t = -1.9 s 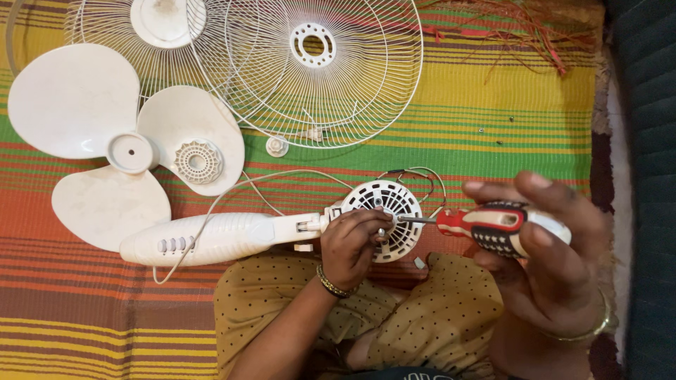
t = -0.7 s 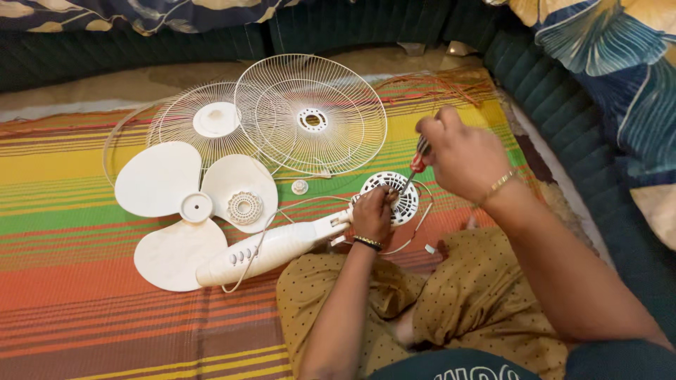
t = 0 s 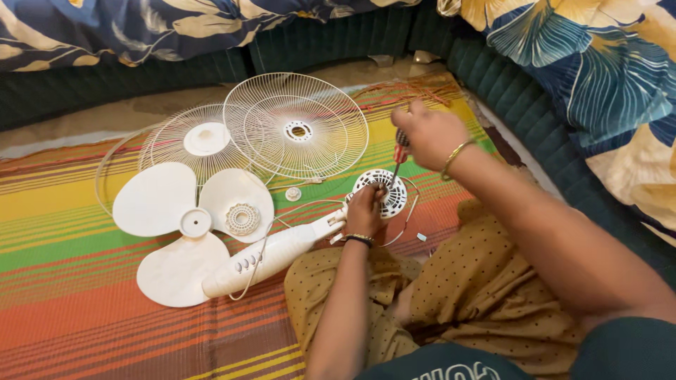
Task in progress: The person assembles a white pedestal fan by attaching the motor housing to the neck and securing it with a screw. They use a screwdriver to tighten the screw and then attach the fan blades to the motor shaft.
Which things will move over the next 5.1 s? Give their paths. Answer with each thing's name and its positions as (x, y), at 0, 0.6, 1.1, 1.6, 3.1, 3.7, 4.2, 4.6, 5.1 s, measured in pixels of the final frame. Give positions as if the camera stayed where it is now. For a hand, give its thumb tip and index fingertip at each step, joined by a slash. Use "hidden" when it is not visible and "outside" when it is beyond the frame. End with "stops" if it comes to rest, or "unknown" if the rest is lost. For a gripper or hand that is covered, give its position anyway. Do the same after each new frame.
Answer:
screwdriver with stars-and-stripes handle: (401, 153) (397, 141) (389, 124) (412, 130) (409, 132) (410, 136) (408, 131) (403, 123) (407, 135)
white fan body with motor housing: (312, 233) (317, 228) (315, 219) (314, 214) (312, 231) (313, 239) (312, 223) stops
left hand: (379, 194)/(380, 188) (384, 204)/(378, 180) (375, 193)/(377, 183) (375, 196)/(377, 185) (357, 195)/(346, 196) (344, 199)/(346, 204) (352, 188)/(352, 182) (376, 197)/(379, 183) (377, 195)/(378, 185)
right hand: (412, 144)/(402, 125) (401, 132)/(390, 118) (388, 139)/(375, 109) (403, 146)/(412, 108) (412, 136)/(418, 111) (410, 140)/(412, 114) (404, 144)/(411, 111) (400, 134)/(406, 95) (395, 142)/(414, 106)

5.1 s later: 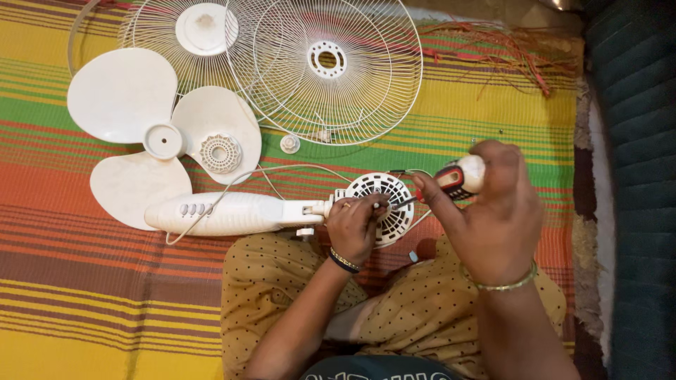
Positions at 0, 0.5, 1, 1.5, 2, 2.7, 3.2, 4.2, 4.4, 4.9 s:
screwdriver with stars-and-stripes handle: (444, 183) (428, 181) (424, 210) (292, 301) (423, 173) (485, 198) (459, 222) (461, 216) (457, 203) (434, 207)
white fan body with motor housing: (285, 213) (288, 211) (285, 209) (277, 211) (283, 209) (283, 205) (283, 201) (284, 207) (289, 210) (306, 220)
left hand: (377, 208)/(384, 197) (378, 213)/(384, 203) (381, 208)/(386, 200) (382, 207)/(375, 207) (376, 206)/(378, 200) (356, 191)/(373, 208) (371, 194)/(378, 215) (373, 195)/(383, 218) (399, 219)/(399, 217) (573, 233)/(548, 209)
right hand: (424, 181)/(478, 146) (405, 185)/(455, 154) (479, 207)/(428, 177) (328, 316)/(297, 305) (404, 206)/(421, 166) (481, 208)/(485, 187) (447, 242)/(450, 212) (451, 237)/(449, 205) (449, 222)/(445, 192) (411, 221)/(417, 192)

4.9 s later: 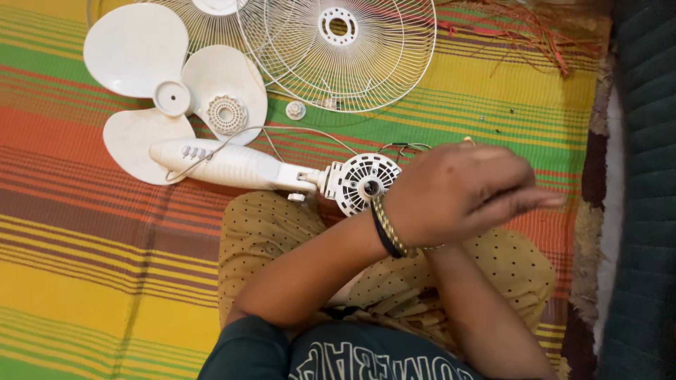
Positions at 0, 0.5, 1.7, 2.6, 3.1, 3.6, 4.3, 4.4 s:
screwdriver with stars-and-stripes handle: (420, 183) (405, 187) (462, 160) (455, 164) (450, 163) (438, 164) (442, 182) (443, 182)
white fan body with motor housing: (281, 175) (281, 175) (290, 160) (295, 157) (297, 155) (295, 153) (291, 159) (290, 155)
left hand: (547, 208)/(526, 183) (479, 127)/(453, 151) (381, 164)/(375, 160) (385, 160)/(378, 159) (381, 157)/(379, 143) (406, 182)/(416, 165) (396, 192)/(402, 182) (395, 185)/(400, 177)
right hand: (397, 196)/(406, 167) (394, 196)/(408, 164) (437, 166)/(469, 146) (430, 170)/(459, 150) (422, 175)/(445, 158) (405, 177)/(436, 155) (484, 204)/(453, 163) (481, 209)/(463, 162)

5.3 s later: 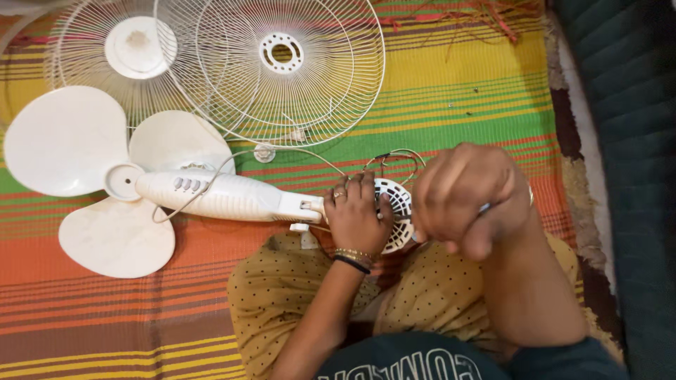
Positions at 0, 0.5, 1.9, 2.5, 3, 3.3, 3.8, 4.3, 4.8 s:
screwdriver with stars-and-stripes handle: (420, 216) (458, 214) (429, 203) (533, 81) (423, 110) (414, 127) (425, 138) stops
white fan body with motor housing: (282, 205) (284, 211) (283, 206) (291, 215) (278, 215) (274, 211) (279, 213) (280, 211) (283, 207)
left hand: (383, 196)/(367, 169) (377, 198)/(365, 177) (376, 192)/(362, 176) (384, 218)/(378, 197) (368, 228)/(370, 227) stops
right hand: (478, 255)/(453, 238) (517, 192)/(500, 184) (420, 225)/(441, 190) (620, 65)/(627, 79) (431, 114)/(448, 110) (400, 134)/(413, 124) (355, 187)/(353, 203) (354, 186)/(359, 199) (355, 175)/(355, 182)

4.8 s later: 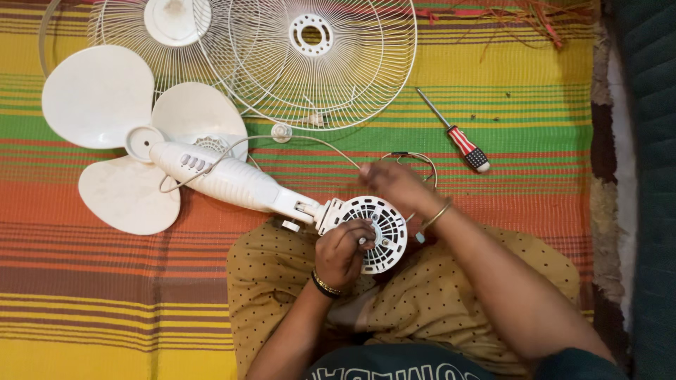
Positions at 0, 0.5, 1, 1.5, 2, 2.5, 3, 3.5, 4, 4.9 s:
white fan body with motor housing: (280, 199) (283, 202) (283, 203) (281, 204) (281, 210) (292, 209) (296, 208) (302, 212) (299, 214) (297, 202)
left hand: (368, 238)/(366, 237) (367, 243)/(370, 239) (372, 241)/(371, 235) (370, 243)/(370, 239) (368, 248)/(371, 241) (390, 257)/(393, 248) (394, 255)/(399, 243) (411, 264)/(412, 253) (400, 268)/(406, 257) (387, 264)/(383, 262)
right hand: (364, 169)/(364, 175) (379, 198)/(361, 193) (380, 212)/(373, 202) (340, 201)/(347, 205) (331, 212)/(344, 211) (343, 226)/(346, 215) (344, 238)/(340, 223) (352, 255)/(344, 235) (357, 228)/(353, 219) (372, 192)/(362, 200)

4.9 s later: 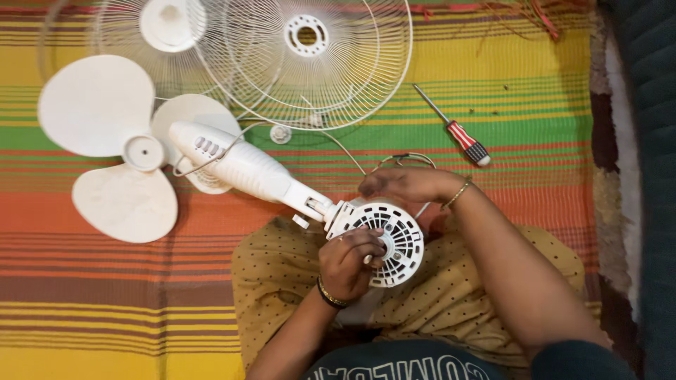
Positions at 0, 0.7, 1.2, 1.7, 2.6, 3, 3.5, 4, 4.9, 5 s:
white fan body with motor housing: (294, 193) (288, 192) (286, 188) (285, 184) (274, 180) (270, 176) (269, 176) (268, 175) (273, 177) (274, 175)
small metal screw: (471, 110) (471, 110) (471, 110) (471, 110) (471, 110) (471, 110) (471, 110) (471, 110) (484, 100) (483, 96)
left hand: (382, 252)/(378, 250) (386, 236)/(329, 188) (390, 218)/(359, 174) (372, 208)/(362, 176) (386, 197)/(351, 198) (364, 190)/(356, 207) (362, 194)/(355, 207) (362, 195)/(353, 209) (365, 199)/(354, 213) (367, 199)/(355, 213)
right hand: (368, 183)/(359, 191) (398, 147)/(386, 155) (388, 151)/(376, 158) (384, 146)/(373, 153) (366, 152)/(360, 152) (352, 153)/(352, 156) (349, 154)/(358, 157) (359, 139)/(359, 153) (483, 101)/(492, 99) (476, 103)/(486, 96)

